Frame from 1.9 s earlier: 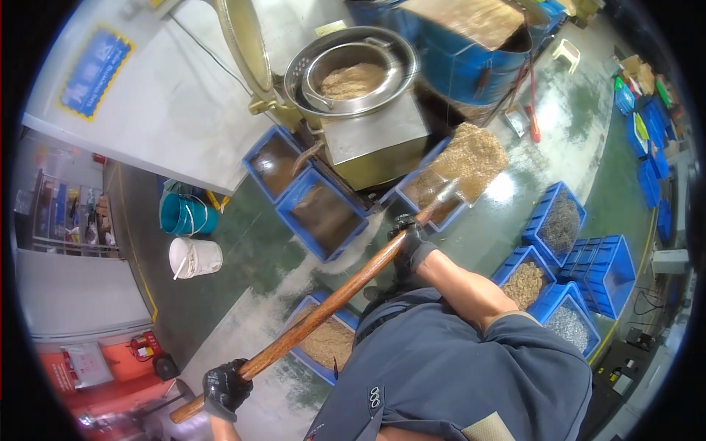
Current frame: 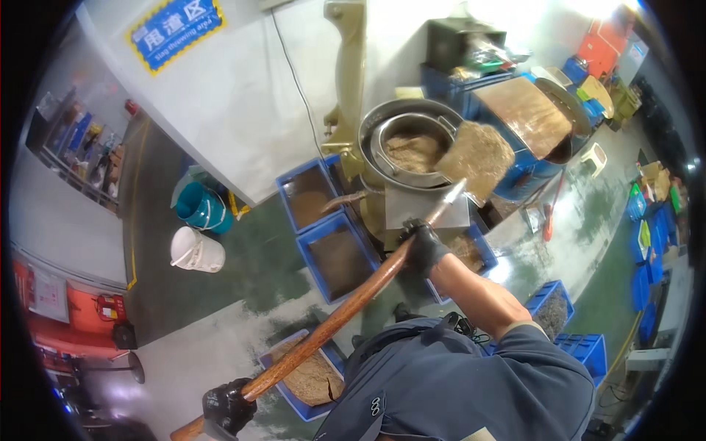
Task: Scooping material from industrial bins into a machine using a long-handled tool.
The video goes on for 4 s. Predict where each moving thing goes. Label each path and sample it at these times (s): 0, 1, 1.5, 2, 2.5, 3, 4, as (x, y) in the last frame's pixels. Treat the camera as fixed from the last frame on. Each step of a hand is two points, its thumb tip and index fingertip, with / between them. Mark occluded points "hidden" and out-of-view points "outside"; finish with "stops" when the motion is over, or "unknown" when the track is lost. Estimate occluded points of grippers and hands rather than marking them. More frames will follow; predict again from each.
long wooden-handled shovel: (370, 289) (358, 269) (348, 260) (332, 271) (332, 263) (349, 271) (396, 282)
left hand: (251, 396)/(249, 384) (307, 394)/(292, 378) (300, 371)/(286, 351) (254, 411)/(238, 390) (252, 404)/(240, 381) (283, 414)/(276, 401) (360, 287)/(357, 277)
right hand: (411, 219)/(408, 224) (372, 188)/(367, 196) (375, 177)/(370, 185) (365, 191)/(359, 200) (362, 186)/(356, 196) (374, 217)/(363, 220) (425, 277)/(417, 276)

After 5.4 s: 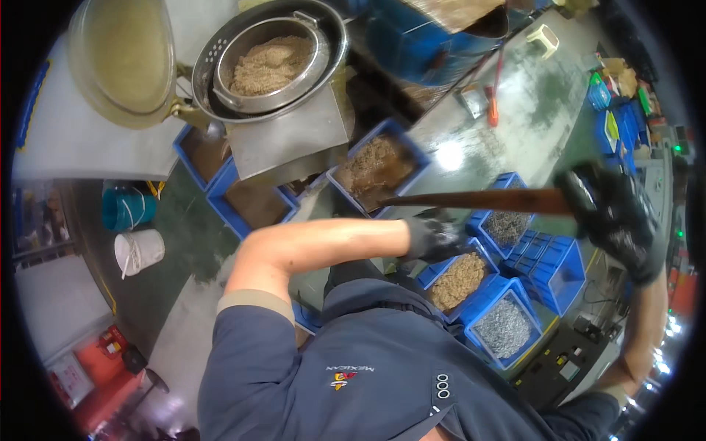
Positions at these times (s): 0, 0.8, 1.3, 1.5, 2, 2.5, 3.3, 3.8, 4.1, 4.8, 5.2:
long wooden-handled shovel: (469, 200) (478, 258) (452, 260) (450, 259) (437, 242) (415, 241) (422, 259) (416, 256) (424, 258) (437, 257) (433, 255)
left hand: (446, 244)/(441, 237) (332, 261)/(334, 265) (347, 232)/(352, 237) (382, 244)/(382, 240) (356, 232)/(362, 239) (404, 226)/(408, 234) (396, 215)/(398, 218) (400, 216)/(398, 217) (408, 216)/(407, 219) (420, 216)/(420, 220) (418, 211)/(416, 215)
right hand: (575, 193)/(566, 179) (550, 324)/(550, 302) (503, 332)/(501, 320) (500, 327)/(503, 315) (500, 326)/(504, 322) (495, 334)/(500, 330) (487, 340)/(489, 339) (478, 347)/(481, 345) (484, 349)/(486, 345) (499, 349)/(500, 345) (491, 345)/(494, 340)

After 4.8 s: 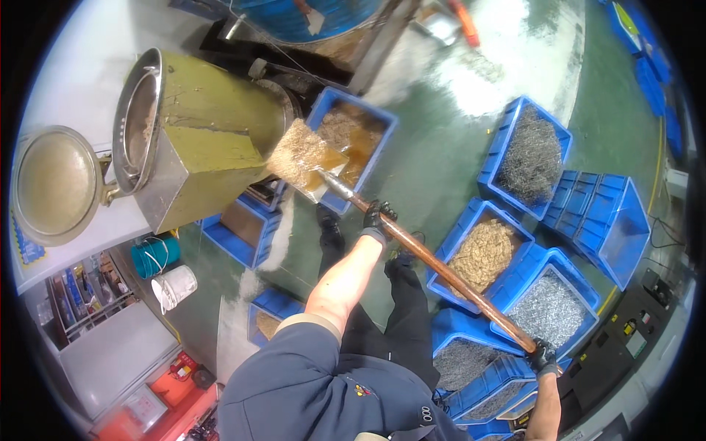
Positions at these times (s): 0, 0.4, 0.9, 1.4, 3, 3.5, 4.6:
long wooden-handled shovel: (414, 246) (411, 243) (402, 236) (411, 234) (246, 203) (224, 216) (226, 199)
left hand: (377, 198)/(378, 204) (375, 192)/(374, 198) (373, 188)/(370, 192) (376, 183)/(373, 186) (206, 107)/(212, 111) (187, 131)/(187, 135) (189, 125)/(196, 122)
right hand: (528, 352)/(530, 345) (518, 346)/(523, 336) (511, 338)/(515, 332) (520, 345)/(523, 337) (581, 438)/(586, 435) (398, 405)/(409, 383) (479, 398)/(464, 388)

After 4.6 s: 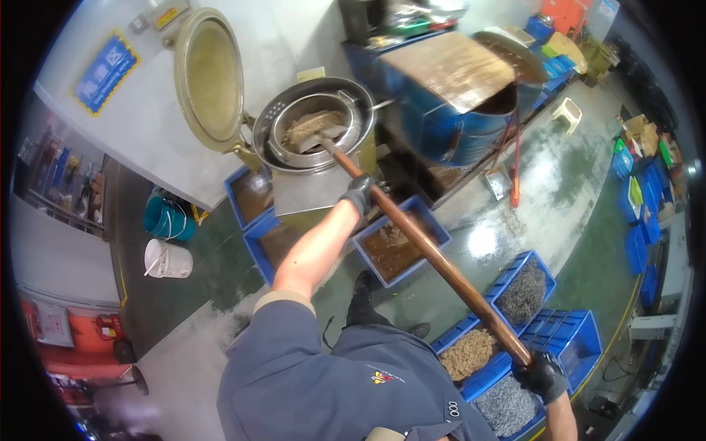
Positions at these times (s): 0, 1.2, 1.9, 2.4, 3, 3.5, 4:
long wooden-handled shovel: (417, 237) (488, 291) (457, 235) (462, 194) (434, 183) (411, 105) (329, 225)
left hand: (367, 169)/(371, 171) (494, 269)/(497, 269) (414, 248)/(418, 246) (441, 226)/(441, 223) (405, 215)/(412, 211) (427, 106)/(411, 65) (291, 173)/(300, 151)
right hand: (526, 349)/(516, 351) (539, 418)/(542, 417) (490, 203)/(490, 206) (494, 154)/(494, 157) (443, 145)/(439, 148) (371, 209)/(360, 201) (362, 235)/(345, 242)

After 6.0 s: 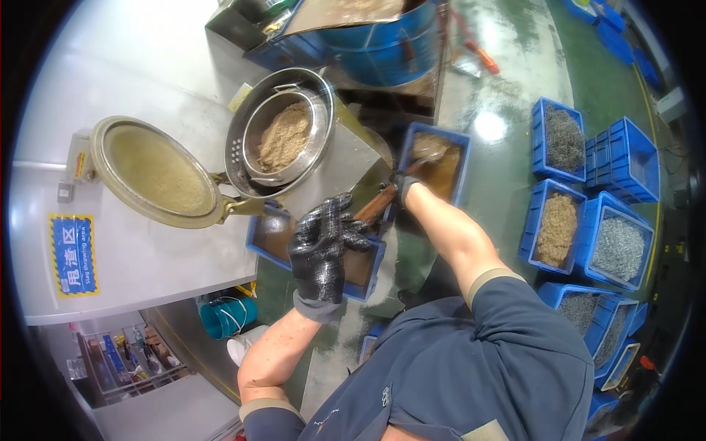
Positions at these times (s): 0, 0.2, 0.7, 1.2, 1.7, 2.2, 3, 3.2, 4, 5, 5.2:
long wooden-handled shovel: (377, 205) (365, 208) (375, 203) (375, 205) (372, 207) (367, 208) (371, 208) (371, 208) (368, 211) (389, 201) (363, 212)
left hand: (326, 220)/(335, 207) (317, 213)/(334, 206) (329, 206)/(348, 199) (332, 207)/(350, 202) (335, 217)/(347, 205) (323, 215)/(340, 208) (332, 214)/(347, 205) (328, 214)/(346, 206) (332, 216)/(347, 208) (331, 216)/(347, 207) (320, 220)/(335, 212)

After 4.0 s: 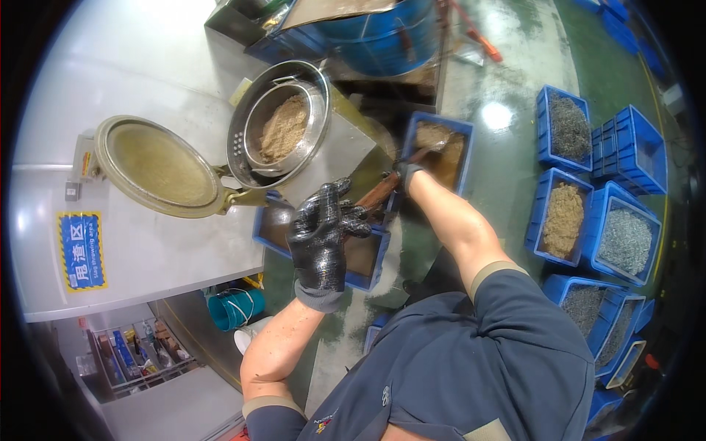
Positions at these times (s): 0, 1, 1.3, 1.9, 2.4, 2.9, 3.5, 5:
long wooden-handled shovel: (379, 192) (401, 183) (374, 193) (393, 235) (419, 225) (440, 175) (429, 246) (429, 252)
left hand: (329, 192)/(349, 186) (329, 192)/(349, 184) (317, 196)/(336, 189) (339, 309)/(336, 300) (398, 316)/(391, 317) (413, 298)/(409, 294) (403, 342)/(400, 337) (401, 347)/(396, 346)
right hand: (397, 159)/(392, 168) (401, 156)/(395, 166) (390, 161)/(388, 169) (390, 220)/(390, 221) (420, 199)/(420, 200) (435, 189)/(432, 191) (425, 221)/(424, 220) (430, 225)/(429, 224)

